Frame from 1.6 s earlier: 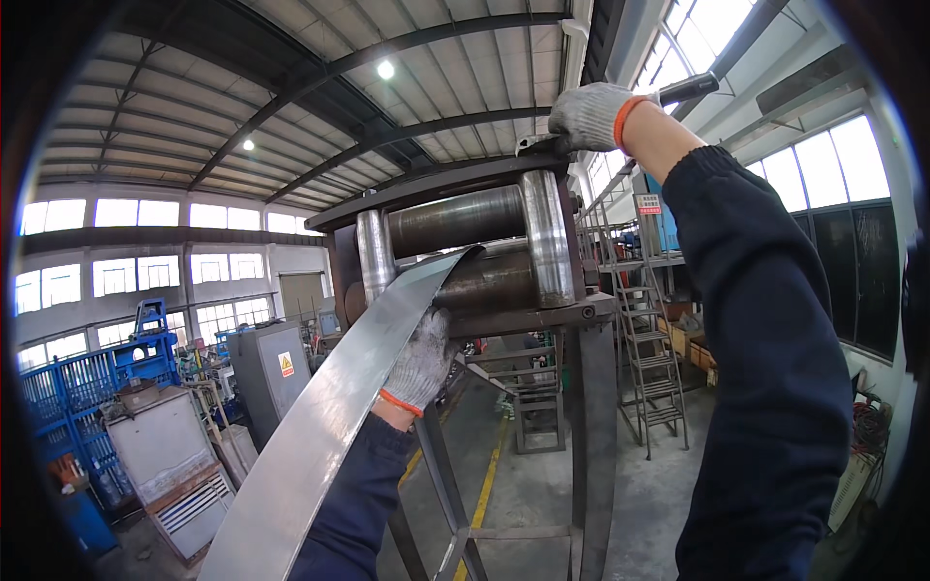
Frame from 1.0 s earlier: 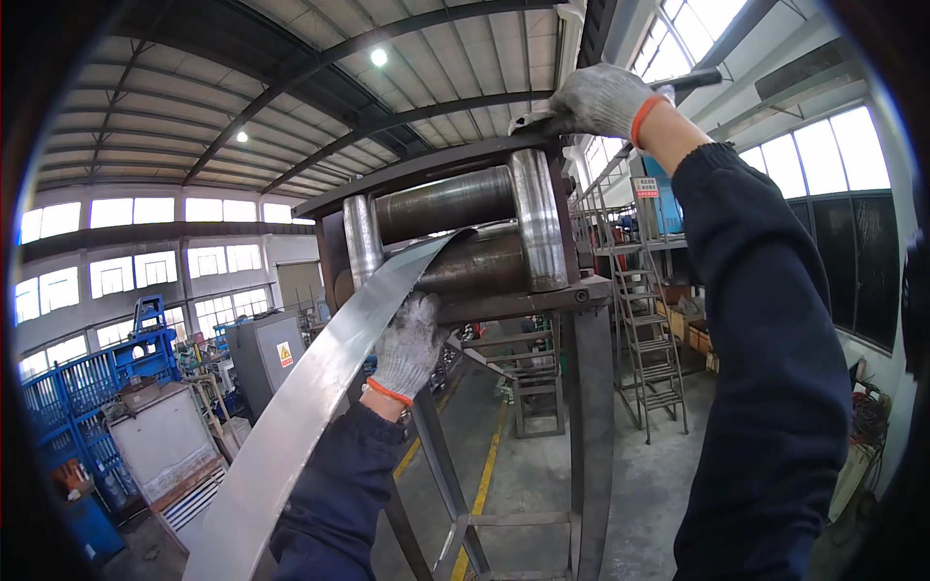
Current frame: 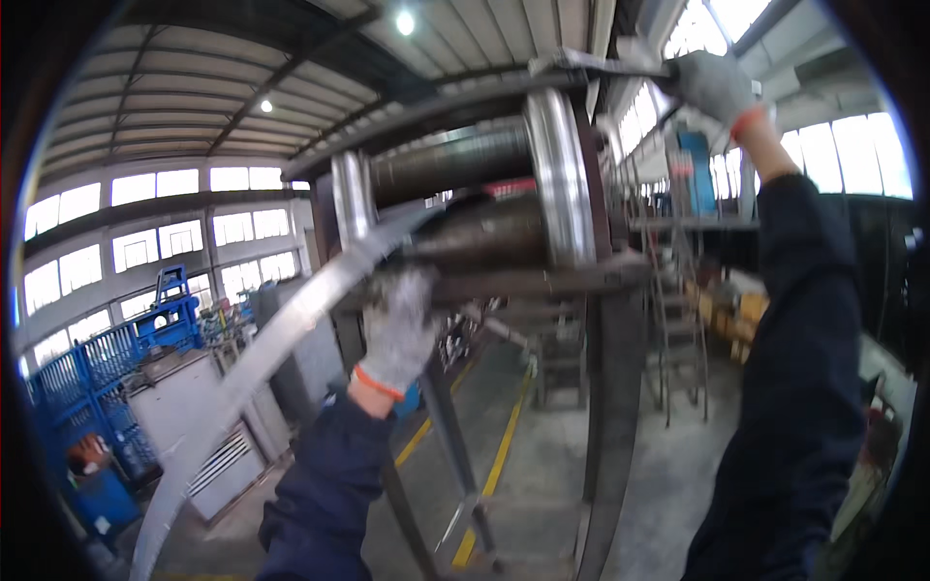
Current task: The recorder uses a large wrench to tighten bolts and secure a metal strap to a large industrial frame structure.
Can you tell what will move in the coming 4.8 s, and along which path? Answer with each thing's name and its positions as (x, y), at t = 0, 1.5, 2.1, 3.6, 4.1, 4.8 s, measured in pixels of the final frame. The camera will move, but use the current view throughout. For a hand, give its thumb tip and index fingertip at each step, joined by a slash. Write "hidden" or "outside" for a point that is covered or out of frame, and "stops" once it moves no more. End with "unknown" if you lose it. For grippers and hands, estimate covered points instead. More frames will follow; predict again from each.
large adjustable wrench: (639, 70) (609, 17) (615, 30) (625, 76) (637, 28) (577, 11)
right hand: (646, 78)/(660, 74) outside (634, 14)/(637, 12) (643, 85)/(657, 82) (672, 29)/(672, 22) (603, 3)/outside

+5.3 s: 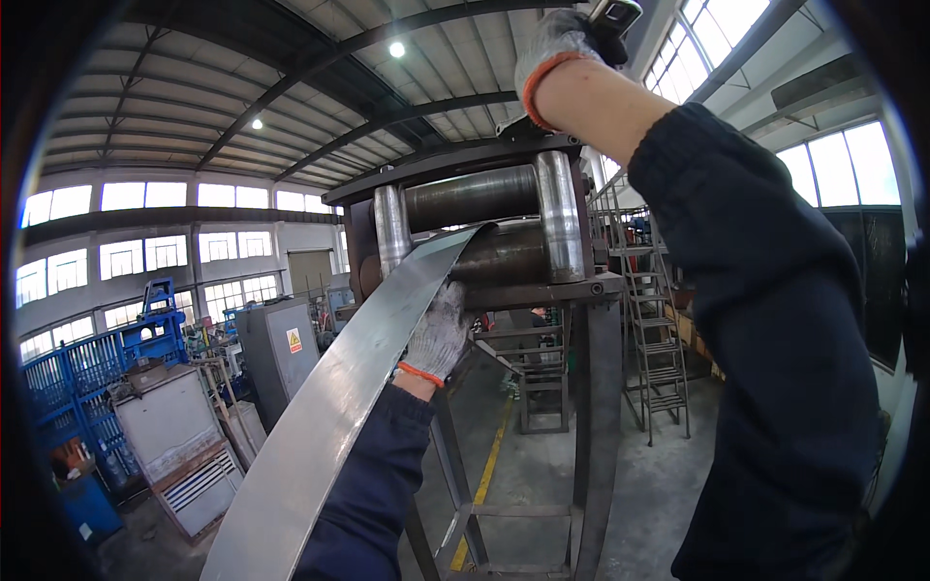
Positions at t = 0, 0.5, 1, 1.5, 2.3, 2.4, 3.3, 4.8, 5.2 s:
large adjustable wrench: (559, 80) (586, 82) (578, 78) (622, 126) (626, 74) (602, 81) (552, 44) hidden (686, 283)
right hand: (566, 103)/(559, 88) (597, 105)/(585, 87) (591, 92)/(586, 75) (640, 119)/(641, 120) (644, 51)/(649, 47) (616, 69)/(609, 51) (539, 114)/(532, 100) (675, 91)/(687, 93) (685, 258)/(676, 283)

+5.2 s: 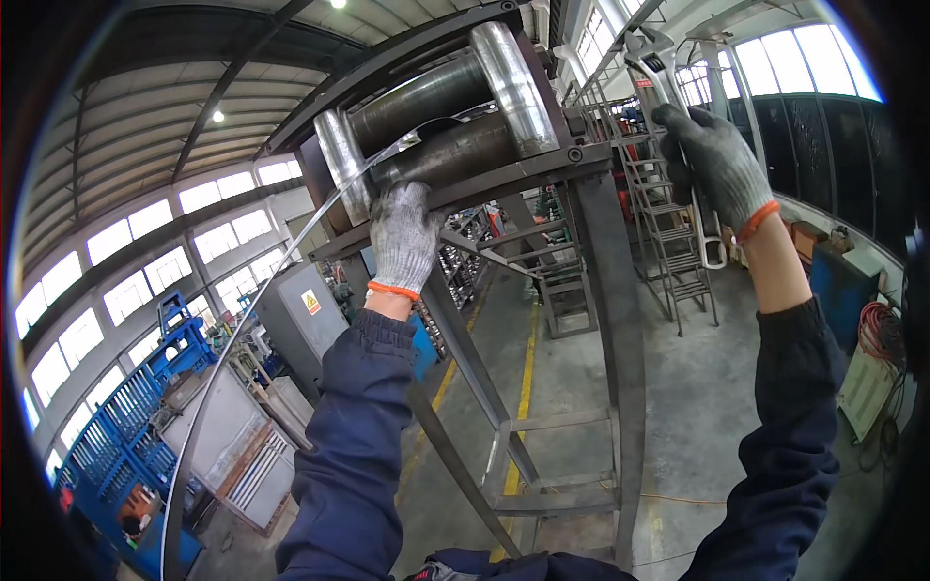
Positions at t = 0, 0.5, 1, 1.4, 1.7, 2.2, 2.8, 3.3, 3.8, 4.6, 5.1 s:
large adjustable wrench: (680, 138) (647, 134) (582, 155) (670, 99) (633, 137) (650, 125) (607, 160) (578, 148) (574, 165) (624, 175) (588, 183)
right hand: (671, 108)/(668, 140) (613, 86)/(613, 117) (556, 104)/(550, 130) (625, 50)/(617, 83) (597, 66)/(596, 89) (619, 59)/(620, 80) (594, 86)/(588, 107) (556, 95)/(571, 96) (531, 124)/(552, 138) (583, 96)/(574, 129) (569, 115)/(562, 129)

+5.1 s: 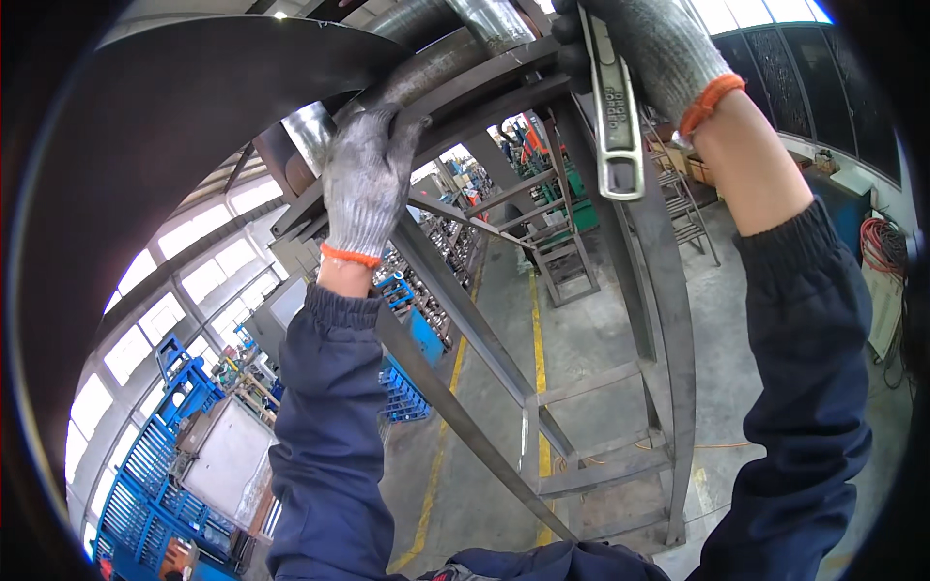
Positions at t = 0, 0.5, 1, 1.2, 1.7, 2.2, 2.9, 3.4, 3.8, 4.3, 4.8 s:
large adjustable wrench: (603, 65) (594, 75) (556, 89) (521, 71) (517, 9) outside outside outside outside (456, 18) (467, 12)
left hand: (423, 123)/(399, 108) (607, 188)/(574, 141) (524, 193)/(518, 198) (487, 151)/(474, 142) (474, 51)/(437, 35) (498, 12)/outside outside outside outside (381, 40)/(358, 50) (426, 55)/(383, 64)
right hand: outside/(559, 13) (580, 66)/(571, 50) (549, 80)/(500, 101) (511, 64)/(489, 99) (601, 194)/(642, 128) (603, 196)/(637, 143) (607, 193)/(636, 142) (601, 195)/(633, 139) (616, 194)/(644, 142) (612, 190)/(639, 139) (609, 198)/(636, 142)

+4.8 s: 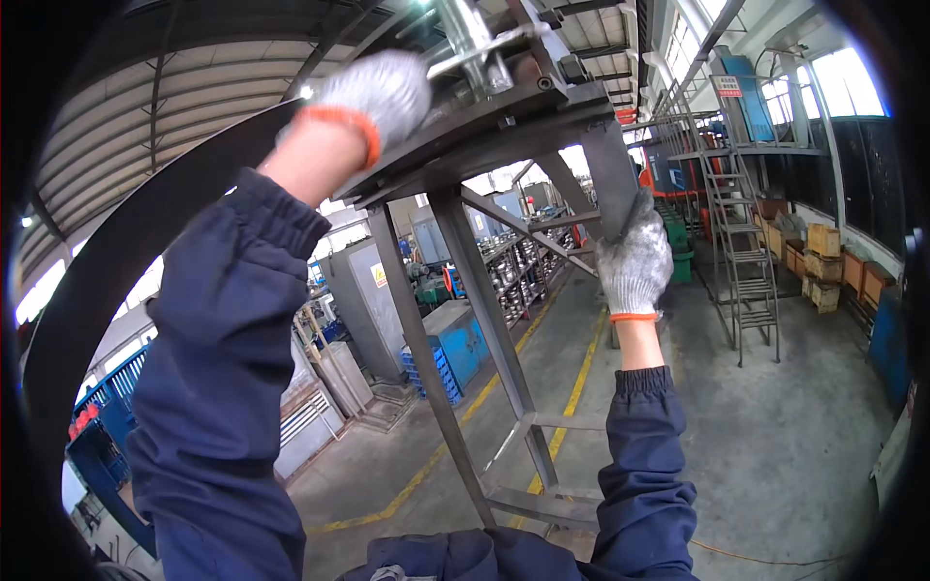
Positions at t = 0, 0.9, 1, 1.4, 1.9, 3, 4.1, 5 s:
large adjustable wrench: (465, 58) (521, 74) (441, 91) (453, 94) (471, 95) (430, 95) (357, 222) (468, 305)
left hand: (424, 95)/(400, 98) (474, 114)/(449, 111) (413, 130)/(389, 130) (416, 128)/(410, 122) (436, 128)/(413, 130) (395, 147)/(387, 147) (360, 236)/(405, 260) (448, 334)/(476, 349)
right hand: (611, 239)/(649, 190) (617, 233)/(655, 187) (611, 233)/(649, 187) (618, 234)/(656, 191) (619, 239)/(659, 189) (621, 235)/(660, 187) (628, 231)/(665, 187) (641, 229)/(680, 184)

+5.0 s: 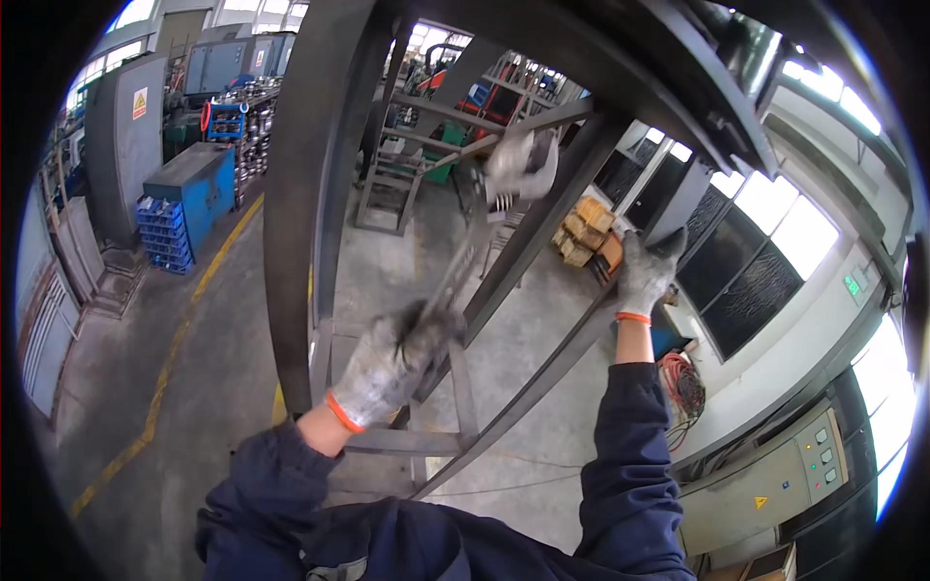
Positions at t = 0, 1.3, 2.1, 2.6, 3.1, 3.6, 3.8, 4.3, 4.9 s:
large adjustable wrench: (468, 254) (417, 401) (436, 400) (548, 250) (767, 89) (761, 100) (772, 91) (779, 72) (727, 90)
left hand: (449, 309)/(456, 323) (410, 437)/(405, 447) (425, 439)/(410, 448) (488, 347)/(490, 296) (755, 93)/(729, 40) (730, 83)/(701, 35) (743, 81)/(722, 41) (750, 59)/(718, 15) (688, 88)/(651, 47)

